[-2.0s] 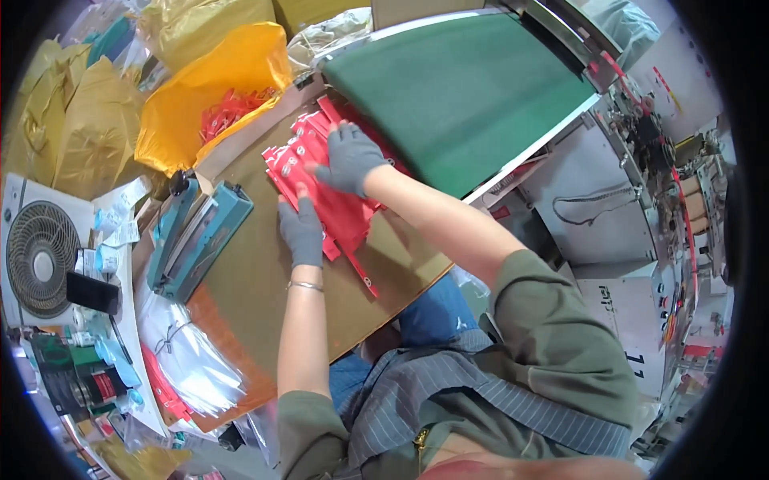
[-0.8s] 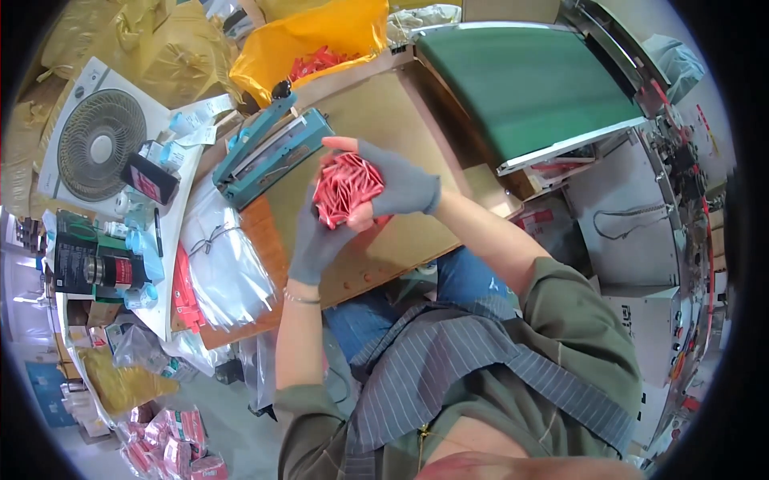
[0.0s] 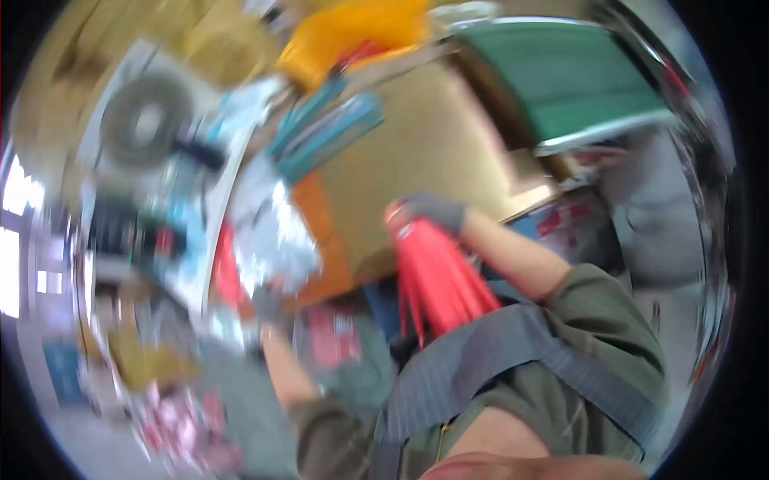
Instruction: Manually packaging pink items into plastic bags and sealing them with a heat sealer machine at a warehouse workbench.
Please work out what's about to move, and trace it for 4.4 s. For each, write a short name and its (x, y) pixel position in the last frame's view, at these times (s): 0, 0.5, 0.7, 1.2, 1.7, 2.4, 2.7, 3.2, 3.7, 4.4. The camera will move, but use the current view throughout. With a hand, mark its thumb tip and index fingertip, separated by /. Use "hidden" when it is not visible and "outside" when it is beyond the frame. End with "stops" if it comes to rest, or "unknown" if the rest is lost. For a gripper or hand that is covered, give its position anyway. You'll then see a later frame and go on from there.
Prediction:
bundle of red packets: (437, 276) (449, 268) (446, 269) (465, 254) (464, 146) (392, 172) (361, 183) (341, 172) (345, 174) (336, 197)
clear plastic bag: hidden (369, 224) (393, 191) (462, 245) (468, 143) (392, 167) (360, 176) (341, 172) (345, 174) (336, 197)
teal heat sealer: (322, 127) (322, 127) (322, 127) (322, 127) (322, 127) (322, 127) (322, 127) (315, 140) (314, 141) (321, 128)
left hand: (282, 281)/(275, 284) (336, 187)/(326, 185) (371, 194)/(352, 193) (409, 187)/(399, 184) (356, 120)/(358, 135) (366, 125)/(376, 122) (367, 177)/(362, 170) (326, 161)/(329, 163) (338, 192)/(341, 189) (279, 289)/(279, 292)
right hand: (396, 223)/(387, 227) (402, 203)/(386, 201) (380, 208)/(360, 198) (452, 270)/(457, 264) (446, 93)/(443, 78) (403, 148)/(400, 119) (351, 127)/(358, 114) (332, 86)/(341, 83) (339, 94)/(348, 93) (449, 237)/(444, 212)

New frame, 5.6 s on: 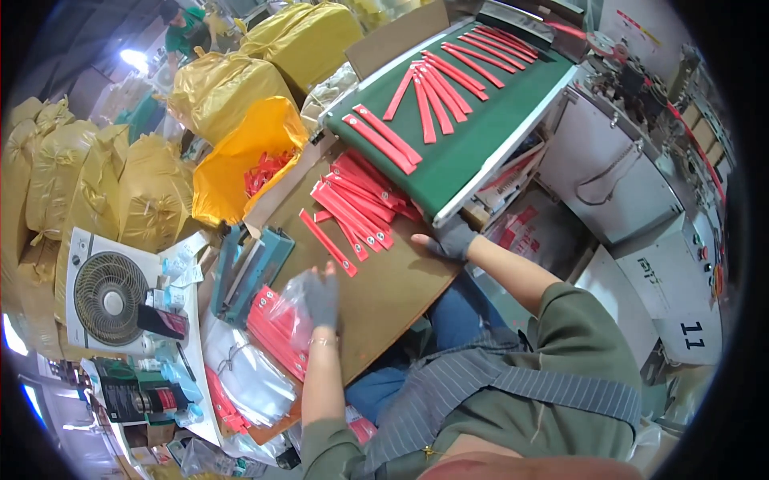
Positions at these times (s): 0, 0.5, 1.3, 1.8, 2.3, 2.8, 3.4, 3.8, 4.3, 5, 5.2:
bundle of red packets: (358, 206) (330, 207) (341, 240) (341, 240) (341, 240) (341, 240) (341, 240) (341, 240) (341, 240) (335, 224) (341, 222)
clear plastic bag: (298, 302) (304, 284) (285, 302) (286, 295) (287, 295) (293, 314) (285, 312) (292, 304) (284, 312) (307, 288) (309, 274)
left hand: (330, 267)/(316, 271) (336, 246)/(304, 247) (312, 279)/(306, 274) (304, 278)/(295, 277) (309, 275)/(303, 275) (314, 279)/(306, 276) (317, 281)/(313, 278) (315, 279)/(311, 277) (314, 284)/(309, 281) (322, 249)/(311, 250) (311, 232)/(311, 235)
right hand: (415, 239)/(419, 209) (357, 279)/(349, 257) (411, 280)/(411, 251) (411, 278)/(411, 249) (413, 275)/(412, 247) (418, 279)/(418, 251) (419, 279)/(418, 251) (419, 278)/(420, 250) (412, 253)/(408, 226) (340, 196)/(350, 161) (332, 174)/(359, 167)

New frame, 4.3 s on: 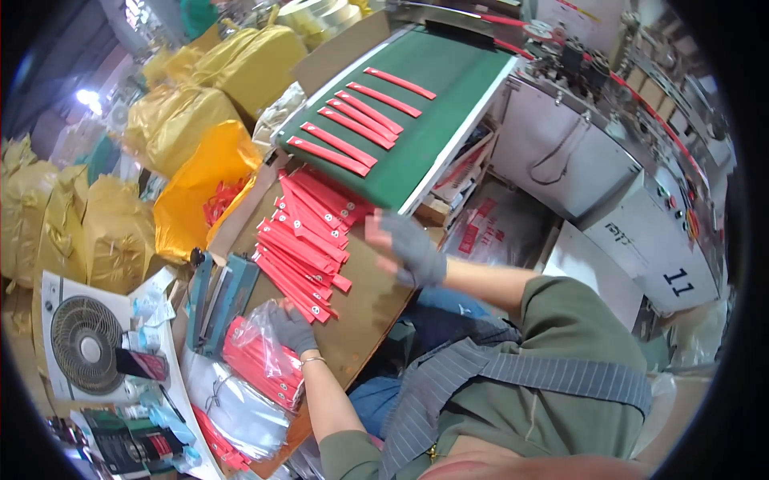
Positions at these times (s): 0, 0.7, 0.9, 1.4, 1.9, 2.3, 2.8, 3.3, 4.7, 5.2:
bundle of red packets: (305, 247) (301, 239) (306, 237) (259, 274) (316, 344) (379, 377) (380, 360) (305, 293) (285, 341) (275, 334)
clear plastic bag: (261, 336) (285, 310) (284, 295) (254, 317) (276, 356) (302, 354) (375, 344) (306, 284) (282, 333) (278, 333)
left hand: (286, 303)/(281, 302) (289, 266)/(279, 270) (277, 250)/(277, 255) (272, 274)/(259, 271) (327, 347)/(303, 312) (295, 361)/(297, 342) (406, 395)/(395, 403) (263, 328)/(267, 336) (272, 335)/(265, 325) (240, 329)/(240, 325)
right hand: (381, 254)/(373, 228) (301, 210)/(308, 175) (291, 190)/(317, 181) (266, 274)/(261, 253) (286, 353)/(258, 301) (316, 348)/(304, 355) (397, 357)/(378, 364) (299, 266)/(295, 258) (211, 273)/(220, 261) (208, 255)/(214, 249)

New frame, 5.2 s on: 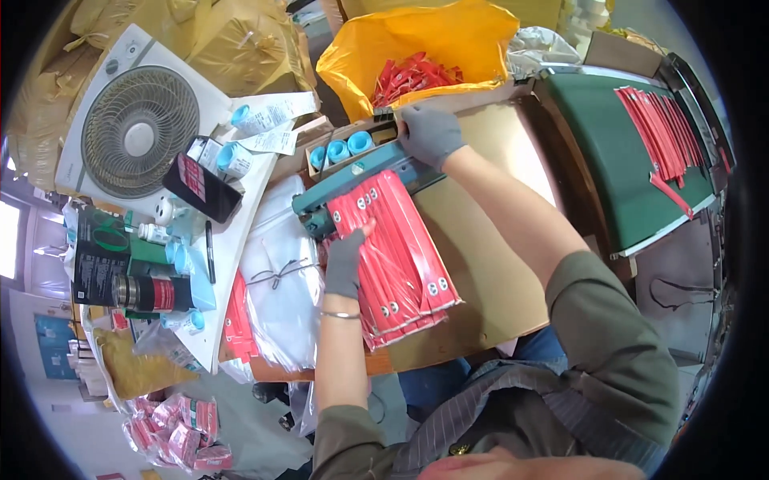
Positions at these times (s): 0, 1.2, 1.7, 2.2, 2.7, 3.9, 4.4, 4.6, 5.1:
teal heat sealer: (361, 180) (379, 168) stops
bundle of red packets: (393, 252) (370, 271) (370, 271) (370, 271) (370, 271) (370, 271) hidden hidden hidden
clear plastic bag: (393, 252) (370, 271) (370, 271) (370, 271) (370, 271) (370, 271) hidden hidden hidden
single red packet: (672, 194) (589, 211) (502, 202) (502, 202) (502, 202) hidden hidden hidden hidden
bundle of red packets: (658, 132) (658, 132) (658, 132) (658, 132) (658, 132) (520, 186) (507, 190) stops
clear plastic bag: hidden hidden (284, 328) (346, 345) (522, 344) (433, 234) (402, 227) (396, 222) (411, 218)
left hand: (364, 226)/(360, 218) (380, 323)/(366, 309) (305, 336)/(298, 331) (308, 339)/(334, 324) (512, 373)/(532, 349) (493, 208)/(462, 192) (453, 206)/(430, 197) (444, 204)/(423, 195) (452, 204)/(426, 195)
right hand: (388, 121)/(397, 119) (612, 232)/(612, 219) (613, 202)/(614, 180) (536, 306)/(530, 295) (528, 304)/(538, 306) (520, 256)/(530, 225) (532, 273)/(546, 252) stops

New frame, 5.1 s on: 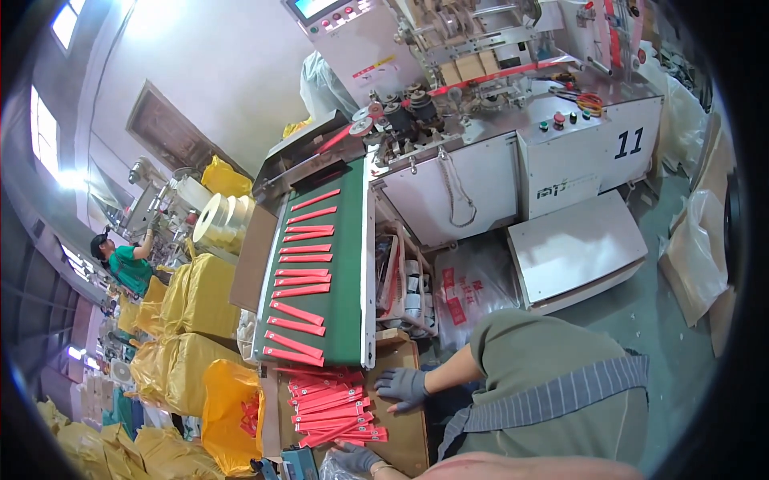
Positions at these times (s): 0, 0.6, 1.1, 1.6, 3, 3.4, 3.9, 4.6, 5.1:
bundle of red packets: (332, 409) (332, 409) (332, 409) (332, 409) (332, 416) (302, 454) outside (429, 472) (400, 474)
clear plastic bag: (341, 467) (340, 468) (341, 469) (346, 479) (338, 455) hidden hidden outside (395, 473)
left hand: (337, 442)/(332, 450) (336, 441)/(334, 448) (337, 441)/(333, 449) (341, 443)/(334, 450) (309, 423)/(318, 420) (334, 454)/(307, 456) outside/(364, 472) outside (353, 476)/outside
right hand: (391, 410)/(381, 392) (390, 409)/(381, 392) (391, 408)/(380, 390) (394, 411)/(384, 394) (314, 423)/(316, 399) (322, 456)/(299, 440) outside (368, 471)/outside (363, 461)/(359, 459)

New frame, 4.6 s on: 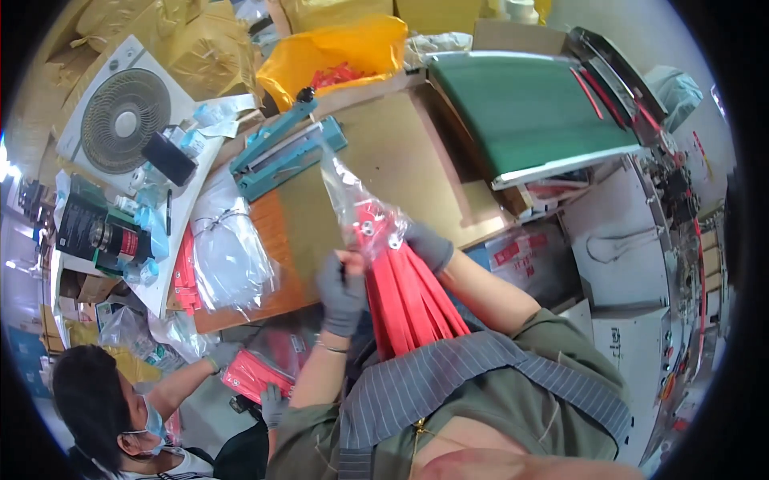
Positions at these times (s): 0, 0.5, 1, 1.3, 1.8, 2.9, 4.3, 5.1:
bundle of red packets: (402, 292) (396, 262) (368, 160) (381, 170) (348, 183) (311, 189) (304, 210) (304, 210)
clear plastic bag: (357, 206) (399, 256) (369, 161) (382, 171) (345, 174) (308, 186) (304, 210) (304, 210)
clear plastic bag: hidden hidden hidden hidden hidden hidden (348, 254) (327, 208)
bundle of red packets: hidden (616, 107) (616, 107) (616, 107) (616, 107) (616, 107) (616, 107) (419, 130)
left hand: (355, 260)/(352, 266) (370, 208)/(360, 209) (314, 147)/(316, 156) (329, 149)/(331, 152) (328, 140)/(320, 126) (294, 175)/(293, 172) (335, 245)/(338, 242) (375, 193)/(359, 187)
right hand: (384, 222)/(357, 222) (400, 213)/(400, 207) (409, 110)/(408, 109) (427, 109)/(429, 109) (369, 156)/(387, 147) (314, 110)/(318, 109) (349, 245)/(357, 243) (418, 128)/(444, 119)

